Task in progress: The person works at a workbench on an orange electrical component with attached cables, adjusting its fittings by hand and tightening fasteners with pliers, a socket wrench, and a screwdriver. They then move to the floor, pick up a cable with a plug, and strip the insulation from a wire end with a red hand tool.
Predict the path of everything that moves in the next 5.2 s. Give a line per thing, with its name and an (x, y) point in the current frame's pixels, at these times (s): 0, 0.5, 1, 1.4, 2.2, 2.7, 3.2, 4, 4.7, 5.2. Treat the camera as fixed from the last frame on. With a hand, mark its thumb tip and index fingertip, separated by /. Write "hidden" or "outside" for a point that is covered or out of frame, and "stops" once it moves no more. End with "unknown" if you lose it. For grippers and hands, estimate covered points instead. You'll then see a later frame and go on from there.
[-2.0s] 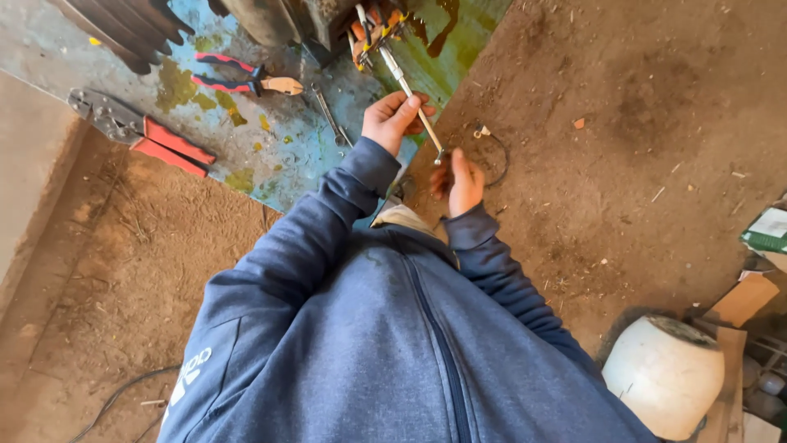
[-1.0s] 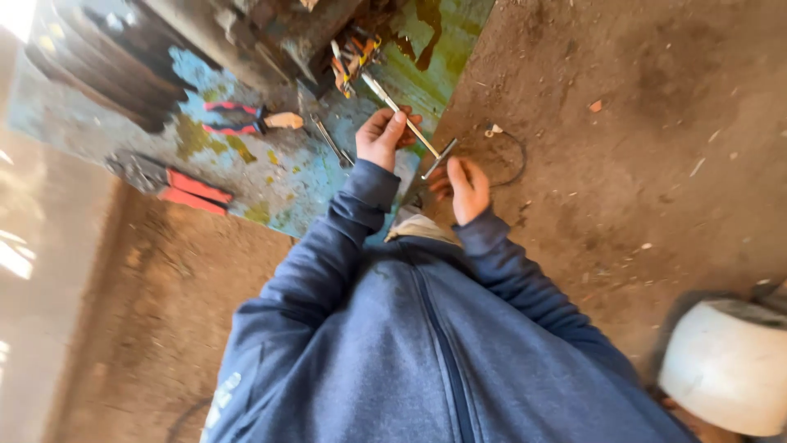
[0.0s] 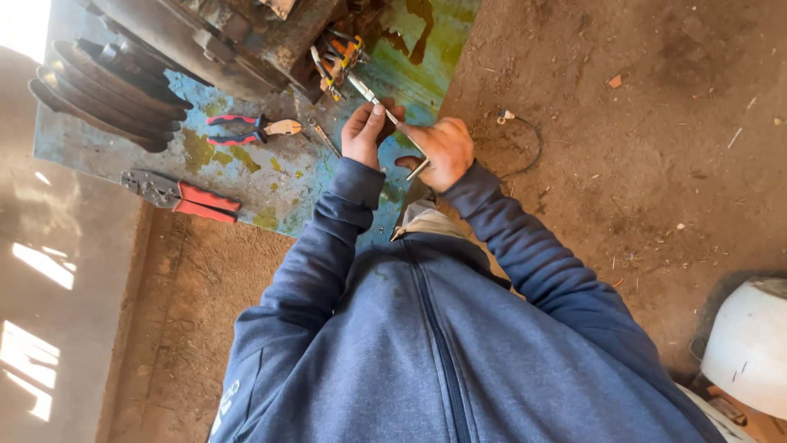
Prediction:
metal T-handle socket wrench: (390, 117) (396, 112) (420, 106) (439, 127) (413, 115) (402, 108) (407, 109) (395, 111) (387, 119) (382, 121)
orange terminal block with wires: (341, 64) (341, 64) (341, 64) (341, 64) (361, 54) (376, 54) (376, 54) (376, 54) (360, 67) (358, 73)
left hand: (378, 108)/(389, 105) (387, 102)/(396, 94) (377, 110)/(344, 89) (379, 107)/(335, 80) (338, 92)/(322, 74) (360, 95)/(356, 73) (373, 99)/(367, 76) (388, 93)/(397, 93) (370, 127)/(329, 86) (373, 128)/(331, 86)
right hand: (398, 165)/(401, 125) (404, 159)/(412, 115) (421, 158)/(428, 100) (459, 149)/(455, 121) (443, 142)/(433, 117) (433, 142)/(413, 110) (447, 123)/(417, 114) (405, 152)/(409, 120) (405, 146)/(400, 119) (407, 148)/(397, 119)

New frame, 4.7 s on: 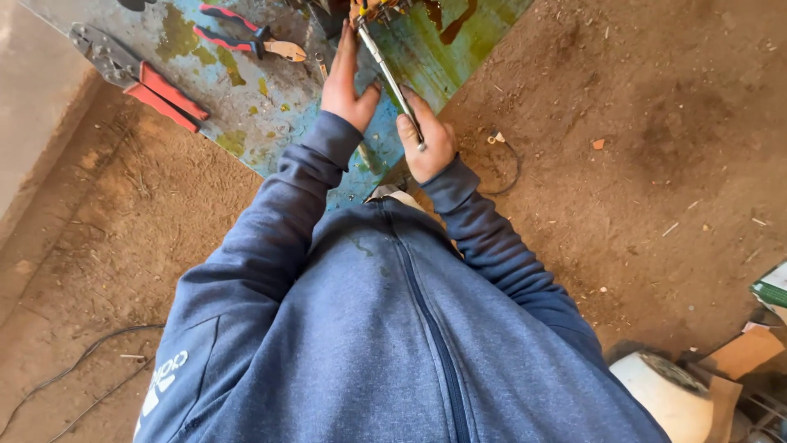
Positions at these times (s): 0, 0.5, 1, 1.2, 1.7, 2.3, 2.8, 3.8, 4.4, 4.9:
metal T-handle socket wrench: (392, 81) (387, 82) (392, 86) (395, 85) (394, 78) (438, 95) (431, 84) (431, 92) (427, 86) (432, 84)
orange terminal block with wires: (379, 6) (375, 13) (378, 13) (379, 13) (381, 14) (386, 31) (382, 32) (382, 35) (382, 21) (382, 28)
left hand: (374, 86)/(344, 21) (378, 89)/(347, 23) (363, 44)/(361, 30) (366, 42)/(364, 34) (367, 38)/(365, 29) (399, 51)/(408, 37) (394, 41)/(400, 36) (392, 44)/(402, 38) (399, 43)/(415, 41) (386, 45)/(397, 42)
right hand: (402, 118)/(406, 87) (403, 121)/(402, 86) (403, 119)/(403, 86) (400, 121)/(404, 87) (406, 126)/(406, 90) (446, 126)/(451, 96) (449, 123)/(443, 86) (469, 121)/(442, 101) (468, 141)/(487, 107) (450, 121)/(436, 98)

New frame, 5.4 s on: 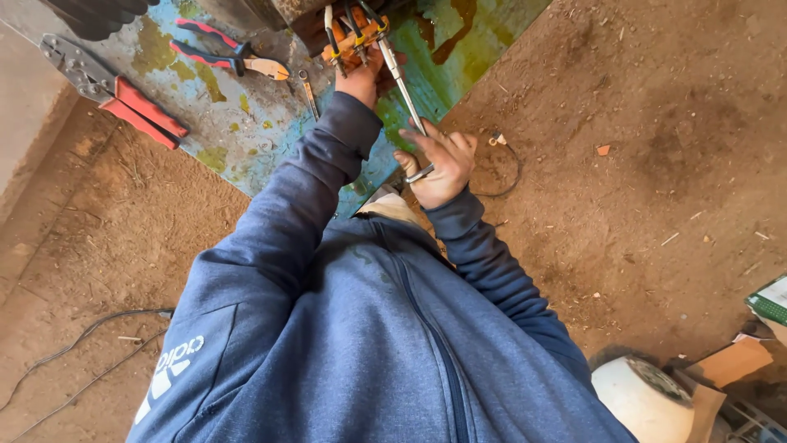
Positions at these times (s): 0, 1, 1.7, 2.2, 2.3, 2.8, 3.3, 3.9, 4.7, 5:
metal T-handle socket wrench: (407, 100) (397, 103) (391, 105) (392, 96) (394, 96) (395, 101) (396, 107) (398, 110) (383, 95) (382, 84)
orange terminal block with wires: (355, 38) (385, 11) (384, 10) (387, 11) (388, 10) (390, 18) (398, 18) (389, 18) (354, 6) (353, 9)
left hand: (375, 44)/(384, 44) (350, 11)/(352, 9) (358, 22)/(355, 25) (359, 27)/(359, 30) (359, 28)/(358, 31) (361, 31)/(362, 35) (361, 40)/(355, 47) (356, 44)/(359, 37) (346, 39)/(364, 1) (345, 43)/(363, 2)
right hand: (396, 151)/(402, 131) (406, 143)/(405, 116) (402, 139)/(397, 116) (407, 138)/(396, 108) (408, 139)/(395, 110) (411, 136)/(407, 108) (425, 153)/(402, 146) (433, 161)/(417, 133) (392, 128)/(396, 98) (393, 120)/(394, 88)

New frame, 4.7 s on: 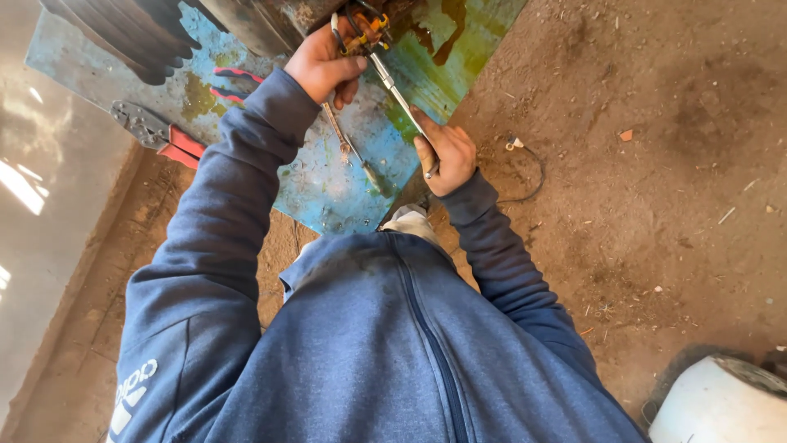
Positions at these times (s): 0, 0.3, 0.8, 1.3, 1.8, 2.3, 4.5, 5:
metal T-handle socket wrench: (403, 106) (401, 97) (400, 100) (401, 106) (387, 96) (383, 90) (443, 139) (437, 150)
orange terminal block with wires: (365, 33) (365, 36) (366, 30) (362, 37) (348, 34) (338, 31) (386, 105) (387, 119)
left hand: (362, 63)/(374, 27) (362, 67)/(373, 27) (364, 65)/(375, 29) (363, 62)/(377, 34) (350, 54)/(363, 33) (337, 57)/(352, 30) (412, 98)/(422, 91) (408, 103)/(422, 100)
right hand: (416, 136)/(416, 106) (416, 127)/(412, 98) (441, 123)/(416, 105) (435, 172)/(474, 128) (394, 133)/(406, 94) (396, 121)/(405, 106) (486, 175)/(469, 199) (477, 184)/(472, 206)

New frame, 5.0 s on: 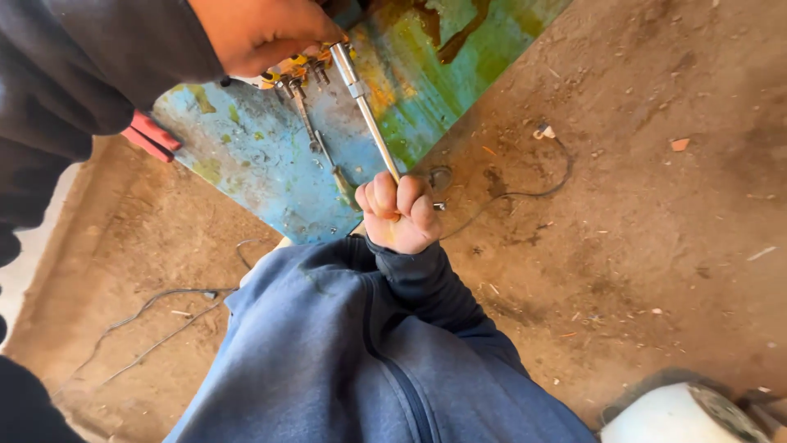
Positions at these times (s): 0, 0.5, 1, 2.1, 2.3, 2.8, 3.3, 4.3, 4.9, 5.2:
metal T-handle socket wrench: (369, 121) (354, 206) (371, 242) (201, 232) hidden hidden hidden hidden hidden hidden
orange terminal block with wires: (299, 64) (337, 76) (398, 96) hidden hidden hidden hidden hidden hidden hidden
black cable with white plug: hidden hidden hidden hidden hidden hidden hidden (371, 140) (325, 180) (332, 208)
left hand: (314, 52)/(337, 44) (261, 172)/(252, 151) (353, 258)/(352, 247) (299, 278)/(302, 269) (317, 277)/(317, 267) (349, 298)/(349, 287) (338, 240)/(341, 233) (411, 205)/(409, 200) (355, 222)/(356, 223) (327, 239)/(325, 240)
right hand: (412, 196)/(411, 214) (369, 271)/(379, 257) (355, 300)/(357, 266) (518, 254)/(523, 248) (524, 207)/(527, 203) (470, 107)/(473, 103) (347, 188)/(350, 178) (332, 79)/(330, 78) (296, 104)/(294, 102) (329, 109)/(327, 108)

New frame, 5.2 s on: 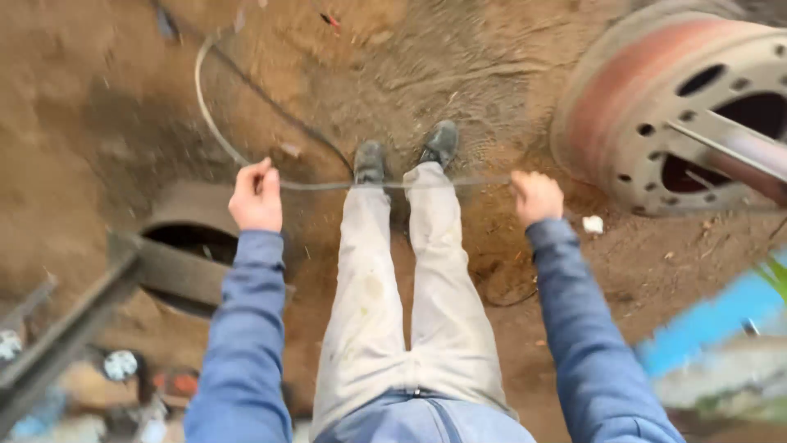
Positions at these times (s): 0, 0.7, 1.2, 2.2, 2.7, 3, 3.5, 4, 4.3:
black cable with white plug: (350, 186) (412, 243) (487, 275) (507, 205) (514, 228) (512, 225) (568, 224) (539, 213) (545, 218)
extension cord with white socket: (555, 260) (555, 260) (555, 260) (555, 260) (555, 260) (555, 260) (555, 260) (536, 278) (541, 284)
left hand: (267, 173)/(260, 167) outside (464, 106)/(465, 98) (549, 196)/(559, 202) (572, 212)/(569, 212) (566, 221)/(556, 220) (575, 228)/(567, 216) (521, 228)/(524, 215) (522, 234)/(527, 223)
right hand: (520, 182)/(520, 176) (501, 407)/(503, 411) (507, 370)/(509, 378) (473, 204)/(475, 197) (508, 223)/(507, 215) (512, 208)/(508, 202) (439, 203)/(446, 208) (474, 236)/(478, 234) (481, 243)/(480, 235)

